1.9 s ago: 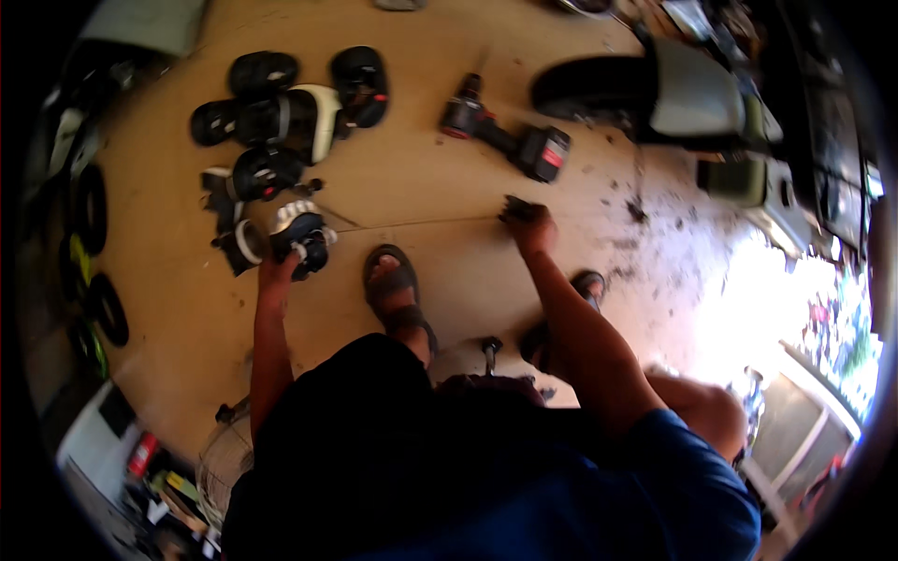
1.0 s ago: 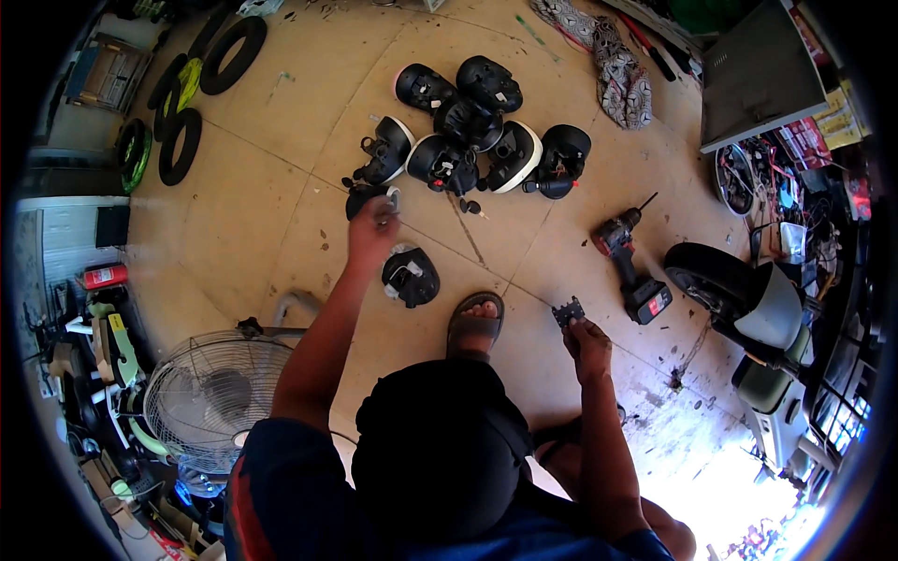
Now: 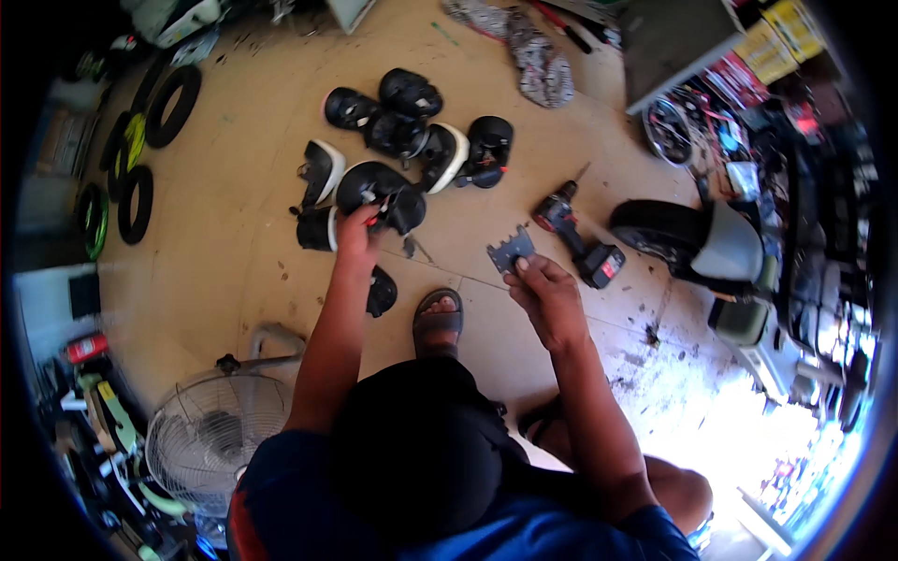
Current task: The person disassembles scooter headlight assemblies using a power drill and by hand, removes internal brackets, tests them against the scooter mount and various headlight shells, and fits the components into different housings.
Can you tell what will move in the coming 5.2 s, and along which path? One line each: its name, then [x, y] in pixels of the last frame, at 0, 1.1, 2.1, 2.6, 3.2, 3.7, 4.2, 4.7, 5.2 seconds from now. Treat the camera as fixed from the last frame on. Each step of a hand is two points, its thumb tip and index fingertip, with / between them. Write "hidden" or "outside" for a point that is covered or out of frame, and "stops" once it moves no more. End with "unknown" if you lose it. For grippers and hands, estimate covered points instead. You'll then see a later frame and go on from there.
black notched metal bracket plate: [511, 252] [795, 383] [766, 384] [713, 438] [713, 413] [682, 471] [634, 470] [643, 486] [642, 482]
black headlight assembly with red connector and keys: [380, 198] [725, 476] [729, 458] [744, 484] [743, 485] [732, 528] [717, 513] stops
left hand: [373, 206]/[368, 189] [738, 355]/[724, 330] [675, 395]/[689, 312] [692, 419]/[719, 309] [684, 419]/[707, 317] [673, 425]/[701, 322] [665, 417]/[683, 344] [664, 408]/[681, 318] [659, 410]/[672, 325]
right hand: [524, 263]/[518, 262] [775, 414]/[768, 392] [755, 408]/[750, 392] [717, 452]/[704, 444] [718, 425]/[703, 425] [673, 484]/[685, 483] [654, 476]/[659, 459] [652, 495]/[661, 484] [649, 494]/[659, 475]

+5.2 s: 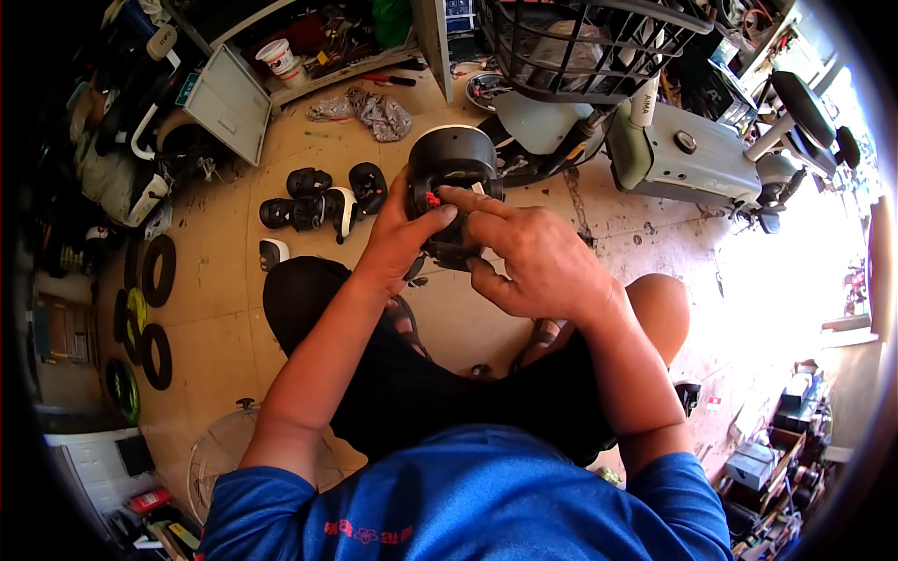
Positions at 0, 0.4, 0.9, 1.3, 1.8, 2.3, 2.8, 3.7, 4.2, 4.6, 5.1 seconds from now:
black notched metal bracket plate: [456, 252] [462, 253] [527, 149] [515, 150] [495, 151] [475, 132] hidden hidden hidden hidden hidden
black headlight assembly with red connector and keys: [453, 188] [452, 189] [405, 159] [427, 165] [412, 157] [421, 164] [423, 167] [434, 187] stops
left hand: [449, 209]/[434, 166] [446, 213]/[438, 169] [401, 190]/[395, 152] [403, 200]/[424, 179] [429, 197]/[413, 152] [440, 204]/[414, 156] [439, 214]/[431, 172] [446, 220]/[435, 186] [454, 212]/[442, 179] [446, 216]/[435, 179] [446, 201]/[440, 182]
right hand: [483, 264]/[482, 246] [477, 256]/[471, 232] [548, 157]/[548, 153] [479, 185]/[468, 185] [452, 198]/[471, 143] [459, 176]/[458, 148] [436, 196]/[436, 182] [438, 193]/[443, 187] [445, 185]/[456, 175] [444, 192]/[451, 182] [462, 196]/[463, 184]

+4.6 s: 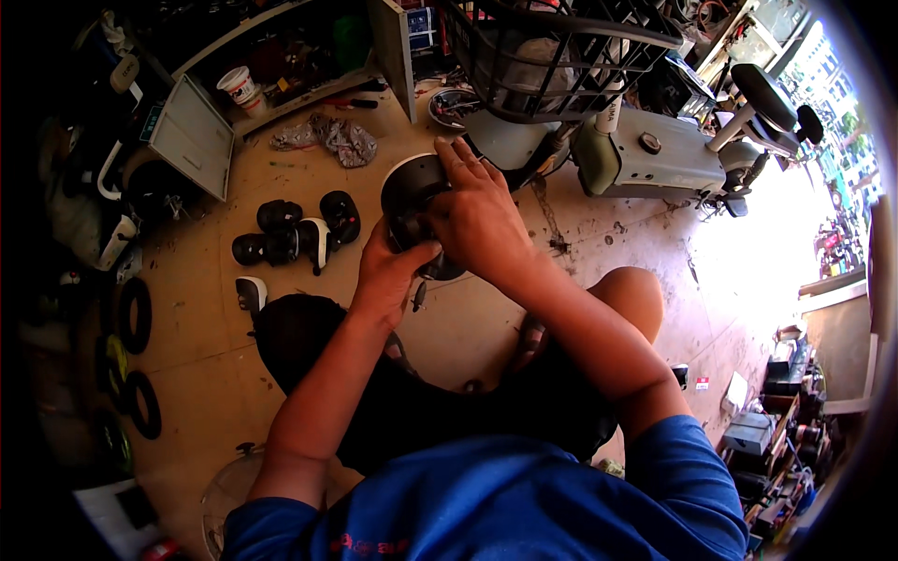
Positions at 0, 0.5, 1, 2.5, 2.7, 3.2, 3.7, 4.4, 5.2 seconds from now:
black notched metal bracket plate: hidden hidden [462, 223] hidden hidden hidden [513, 231] [510, 261] [525, 254]
black headlight assembly with red connector and keys: [422, 210] [422, 214] [397, 189] [430, 236] [453, 254] [455, 317] [482, 312] [463, 315] [480, 301]
left hand: [435, 244]/[419, 207] [434, 230]/[423, 210] [389, 201]/[404, 187] [464, 277]/[405, 234] [472, 321]/[413, 257] [474, 343]/[448, 267] [476, 311]/[471, 271] [454, 331]/[436, 295] [486, 356]/[478, 327]
right hand: [431, 221]/[437, 209] [450, 224]/[449, 211] [466, 218]/[462, 198] [463, 262]/[475, 229] [484, 264]/[484, 242] [473, 320]/[472, 265] [497, 303]/[516, 244] [512, 283]/[510, 274] [542, 265]/[544, 239]

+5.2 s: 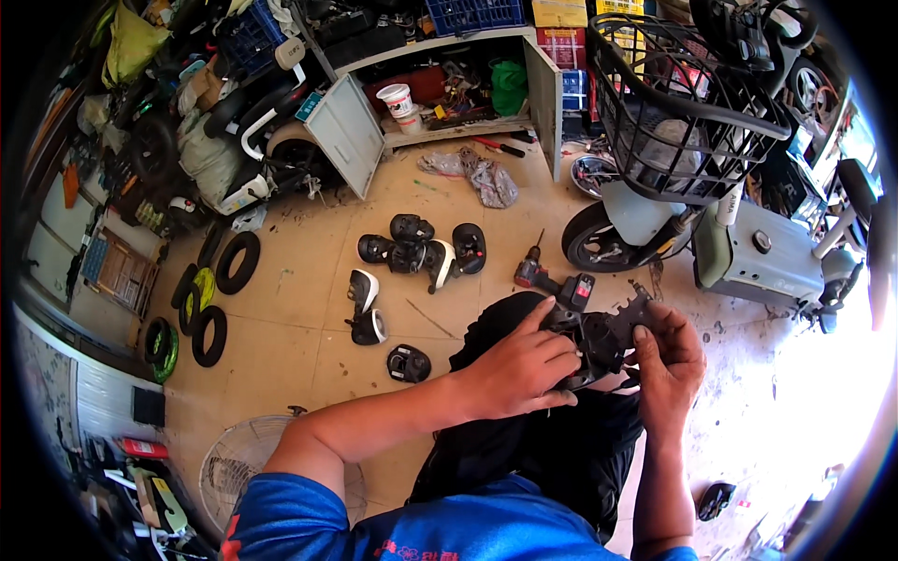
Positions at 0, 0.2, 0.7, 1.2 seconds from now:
black notched metal bracket plate: [629, 317] [634, 317] [637, 318] [586, 349]
black headlight assembly with red connector and keys: [578, 351] [576, 348] [582, 330] [565, 345]
left hand: [566, 402]/[569, 372] [571, 385]/[566, 359] [567, 372]/[571, 346] [564, 399]/[562, 370]
right hand: [641, 330]/[648, 308] [644, 332]/[662, 299] [644, 334]/[660, 299] [605, 355]/[613, 326]

